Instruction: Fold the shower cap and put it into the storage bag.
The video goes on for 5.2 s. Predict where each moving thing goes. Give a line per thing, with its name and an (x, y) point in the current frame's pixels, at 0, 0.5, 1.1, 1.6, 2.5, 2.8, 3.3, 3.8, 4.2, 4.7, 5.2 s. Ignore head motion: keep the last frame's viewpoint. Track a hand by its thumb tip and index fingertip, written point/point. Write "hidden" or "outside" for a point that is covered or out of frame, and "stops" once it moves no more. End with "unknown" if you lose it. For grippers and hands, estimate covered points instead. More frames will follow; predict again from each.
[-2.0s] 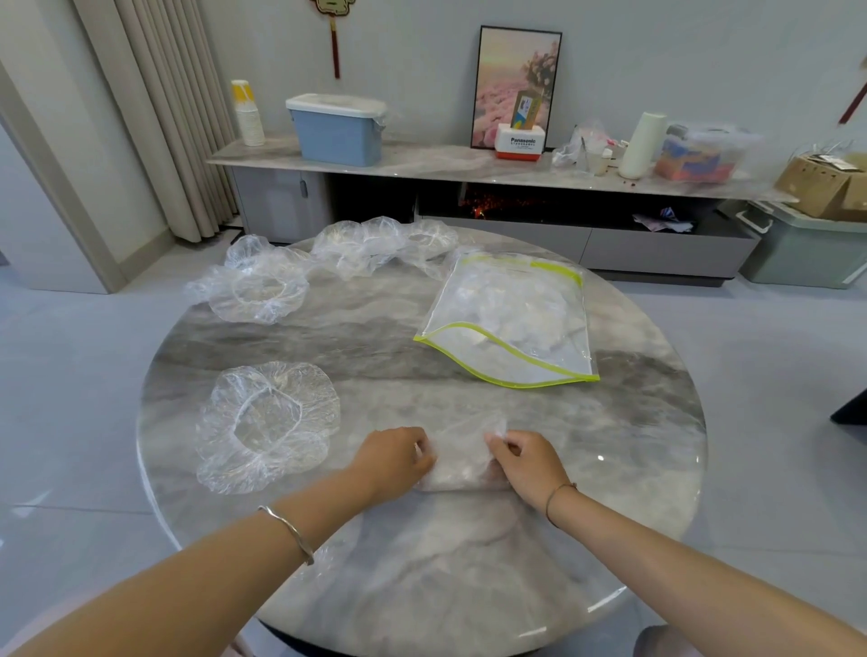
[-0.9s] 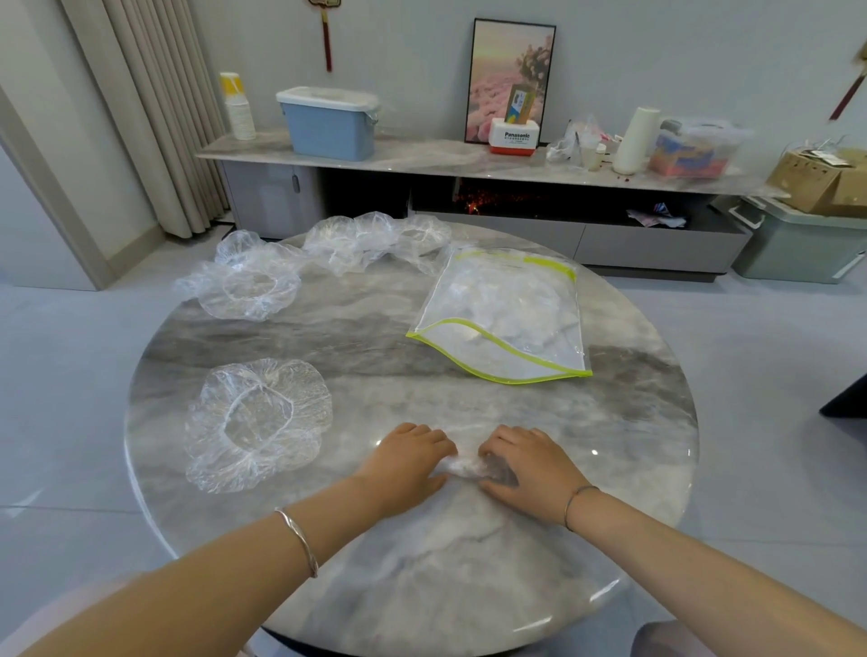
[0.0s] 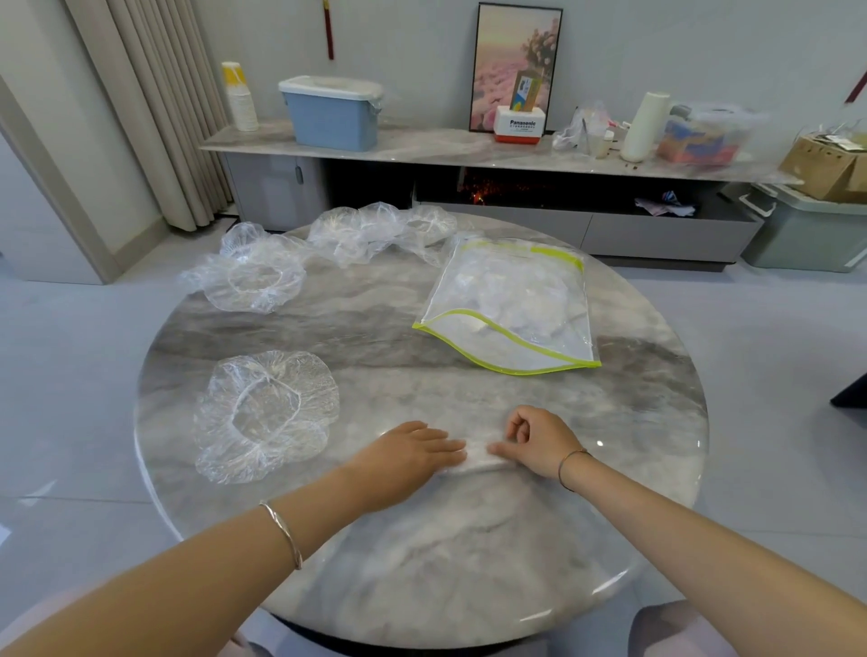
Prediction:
clear plastic shower cap: (474, 455) (469, 444) (461, 453) (475, 421) hidden hidden hidden hidden hidden hidden hidden
clear plastic shower cap: (266, 413) (266, 413) (266, 413) (266, 413) (266, 413) (266, 413) (393, 438) (439, 444) (458, 435) (454, 434) (467, 444)
left hand: (433, 476)/(457, 471) (442, 463)/(458, 436) (452, 440)/(440, 452) (435, 394)/(428, 384) (452, 329)/(445, 292) (382, 370)/(346, 335) (452, 498)/(441, 440) (407, 506)/(433, 433) (396, 427)/(407, 443) (397, 423)/(396, 397) (441, 453)/(453, 407)
right hand: (487, 448)/(511, 438) (491, 490)/(464, 458) (461, 445)/(478, 456) (487, 413)/(497, 411) (498, 336)/(507, 313) (490, 378)/(497, 351) (478, 469)/(456, 411) (511, 490)/(496, 489) (511, 426)/(515, 440) (519, 423)/(525, 409) (488, 462)/(488, 412)

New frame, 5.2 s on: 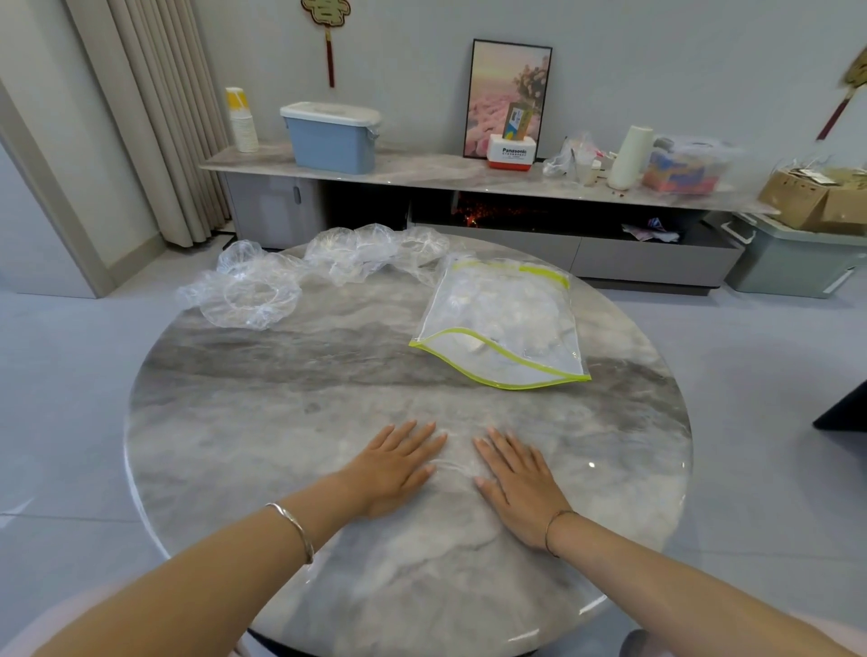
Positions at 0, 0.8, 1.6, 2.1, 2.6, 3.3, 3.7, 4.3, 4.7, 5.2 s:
clear plastic shower cap: (457, 461) (428, 469) (452, 456) (437, 467) (451, 459) (444, 478) (450, 480) (457, 475) (457, 469) (463, 407)
left hand: (430, 469)/(444, 424) (373, 465)/(427, 445) (437, 466)/(403, 490) (427, 462)/(419, 432) (434, 502)/(447, 473) (440, 481)/(435, 463) (433, 472)/(423, 453) (443, 526)/(450, 457) (459, 519)/(455, 454) (446, 402)/(467, 401)
right hand: (476, 478)/(478, 430) (453, 535)/(428, 483) (475, 452)/(469, 463) (455, 476)/(441, 433) (454, 479)/(442, 449) (461, 485)/(461, 487) (459, 461)/(476, 461) (491, 456)/(500, 460) (457, 465)/(466, 463) (463, 408)/(466, 399)

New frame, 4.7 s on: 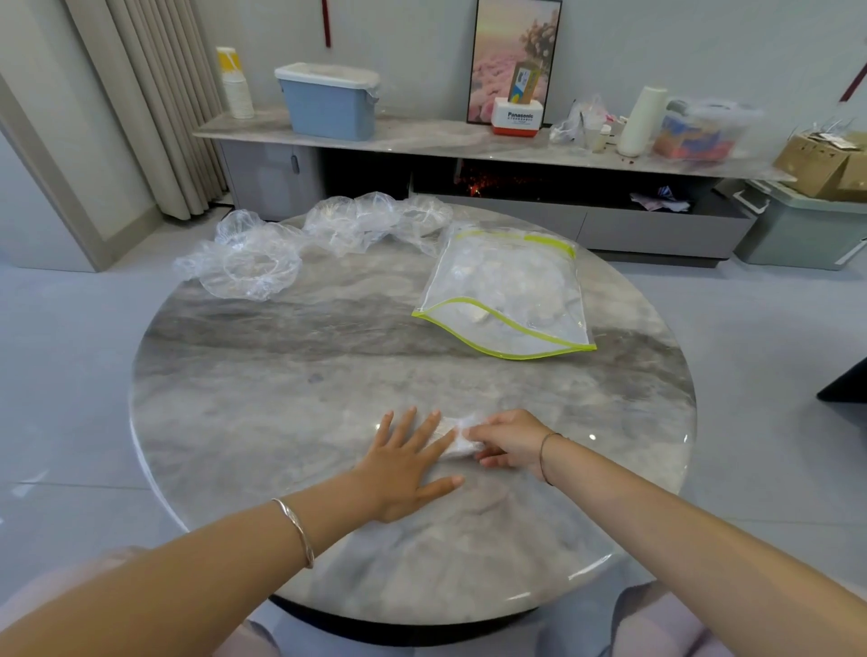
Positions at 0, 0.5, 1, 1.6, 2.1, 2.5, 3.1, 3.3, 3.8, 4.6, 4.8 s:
clear plastic shower cap: (461, 436) (467, 376) (470, 376) (473, 362) hidden hidden hidden hidden hidden hidden hidden
clear plastic shower cap: (423, 217) (423, 217) (423, 217) (423, 217) (423, 217) (423, 217) (423, 217) (423, 217) (410, 217) (373, 296) (381, 333)
clear plastic shower cap: (371, 217) (371, 217) (371, 217) (371, 217) (371, 217) (371, 217) (371, 217) (371, 217) (371, 217) (326, 298) (331, 333)
bunch of clear shower caps: (244, 257) (244, 257) (244, 257) (244, 257) (244, 257) (244, 257) (244, 257) (244, 257) (242, 263) (234, 307) (221, 339)
left hand: (463, 484)/(459, 423) (449, 370)/(471, 370) (465, 357)/(480, 383) (466, 357)/(472, 371) (437, 304)/(439, 285) (433, 309)/(429, 281) (338, 299)/(319, 269) (322, 281)/(297, 251) (308, 232)/(277, 215) (298, 322)/(288, 308) (304, 353)/(291, 332)
right hand: (460, 433)/(469, 431) (466, 377)/(470, 368) (467, 346)/(471, 340) (477, 359)/(474, 357) (470, 332)/(455, 318) (481, 308)/(468, 291) (388, 309)/(374, 285) (367, 256)/(370, 224) (375, 207)/(402, 189) (331, 331)/(339, 307) (341, 376)/(357, 350)

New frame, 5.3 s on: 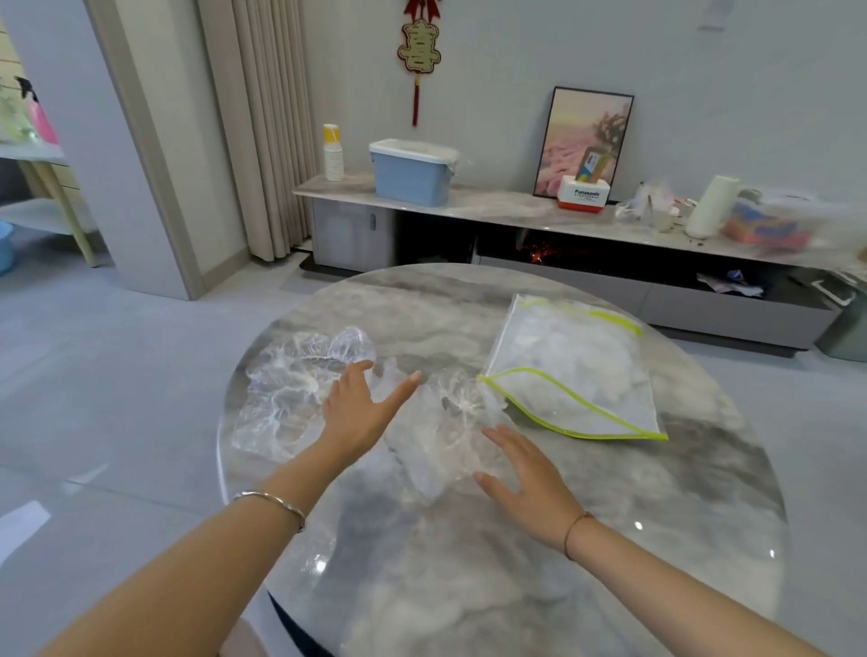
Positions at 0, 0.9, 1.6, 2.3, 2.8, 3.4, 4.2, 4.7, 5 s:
clear plastic shower cap: (458, 427) (510, 408) (561, 520) (537, 535) (548, 542) (539, 538) (549, 527) (545, 533) (536, 519)
clear plastic shower cap: (423, 433) hidden (476, 432) stops
left hand: (420, 378)/(373, 360) (476, 374)/(509, 384) (509, 598)/(527, 520) (487, 530)/(478, 518) (532, 559)/(535, 506) (536, 558)/(502, 537) (527, 523)/(504, 532) (498, 562)/(531, 540) (532, 560)/(534, 522)
right hand: (469, 470)/(481, 425) (555, 414)/(548, 392) (579, 630)/(550, 539) (587, 516)/(607, 543) (572, 560)/(564, 505) (554, 610)/(536, 548) (583, 520)/(593, 524) (572, 520)/(590, 513) (554, 583)/(546, 551)

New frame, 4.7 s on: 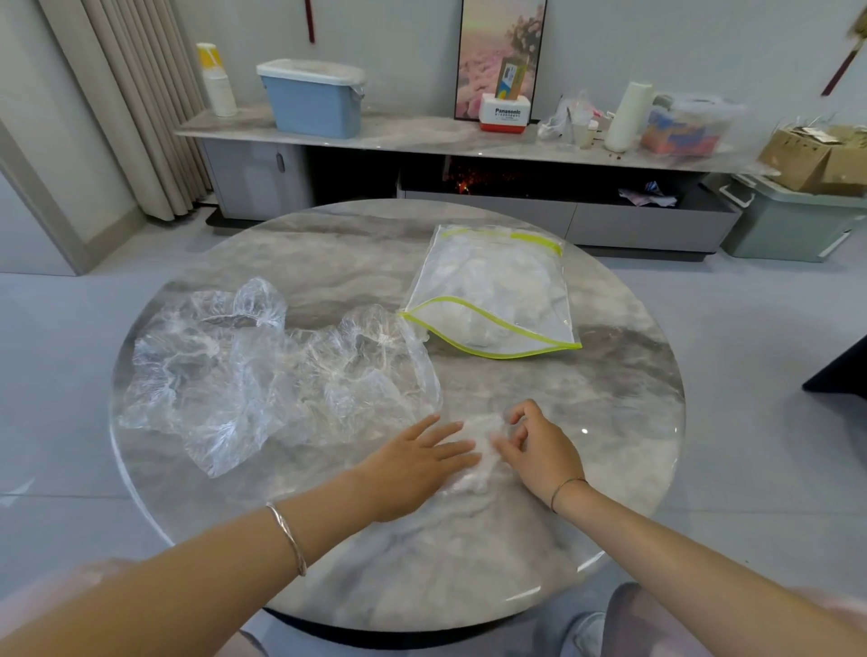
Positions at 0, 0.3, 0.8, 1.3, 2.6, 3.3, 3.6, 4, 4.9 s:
clear plastic shower cap: (474, 451) (461, 440) (463, 454) (476, 458) (456, 451) (473, 426) (488, 350) hidden hidden
left hand: (428, 486)/(459, 460) (455, 477)/(461, 443) (442, 496)/(434, 463) (459, 452)/(447, 444) (455, 473)/(452, 444) (455, 394)/(437, 410) (473, 341)/(480, 278) (451, 290)/(462, 273) (461, 480)/(466, 435)
right hand: (494, 435)/(510, 425) (475, 494)/(469, 467) (487, 478)/(478, 460) (484, 438)/(509, 459) (471, 467)/(463, 446) (479, 420)/(497, 422) (504, 371)/(497, 354) (467, 314)/(475, 292) (514, 425)/(450, 374)

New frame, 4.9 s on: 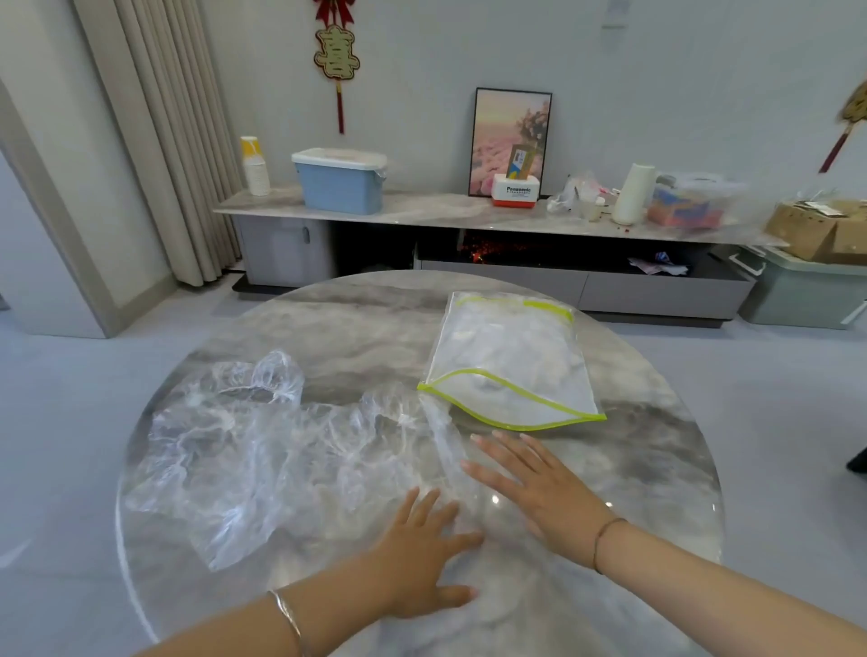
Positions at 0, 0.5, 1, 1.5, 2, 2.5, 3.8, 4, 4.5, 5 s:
clear plastic shower cap: (413, 454) (495, 520) (512, 542) (516, 560) (503, 552) (496, 533) (511, 558) (502, 545) stops
left hand: (481, 584)/(486, 527) (465, 599)/(454, 499) (465, 529)/(466, 542) (487, 540)/(495, 505) (478, 553)/(493, 506) (447, 566)/(474, 508) (490, 566)/(491, 541) (490, 567)/(482, 537) (487, 609)/(496, 537) (486, 545)/(472, 538)
right hand: (537, 517)/(468, 458) (534, 545)/(515, 545) (561, 535)/(556, 556) (561, 533)/(565, 517) (494, 630)/(488, 564) (518, 552)/(495, 550) (543, 530)/(545, 531) (503, 606)/(493, 578) (500, 607)/(505, 565) (519, 547)/(537, 576)

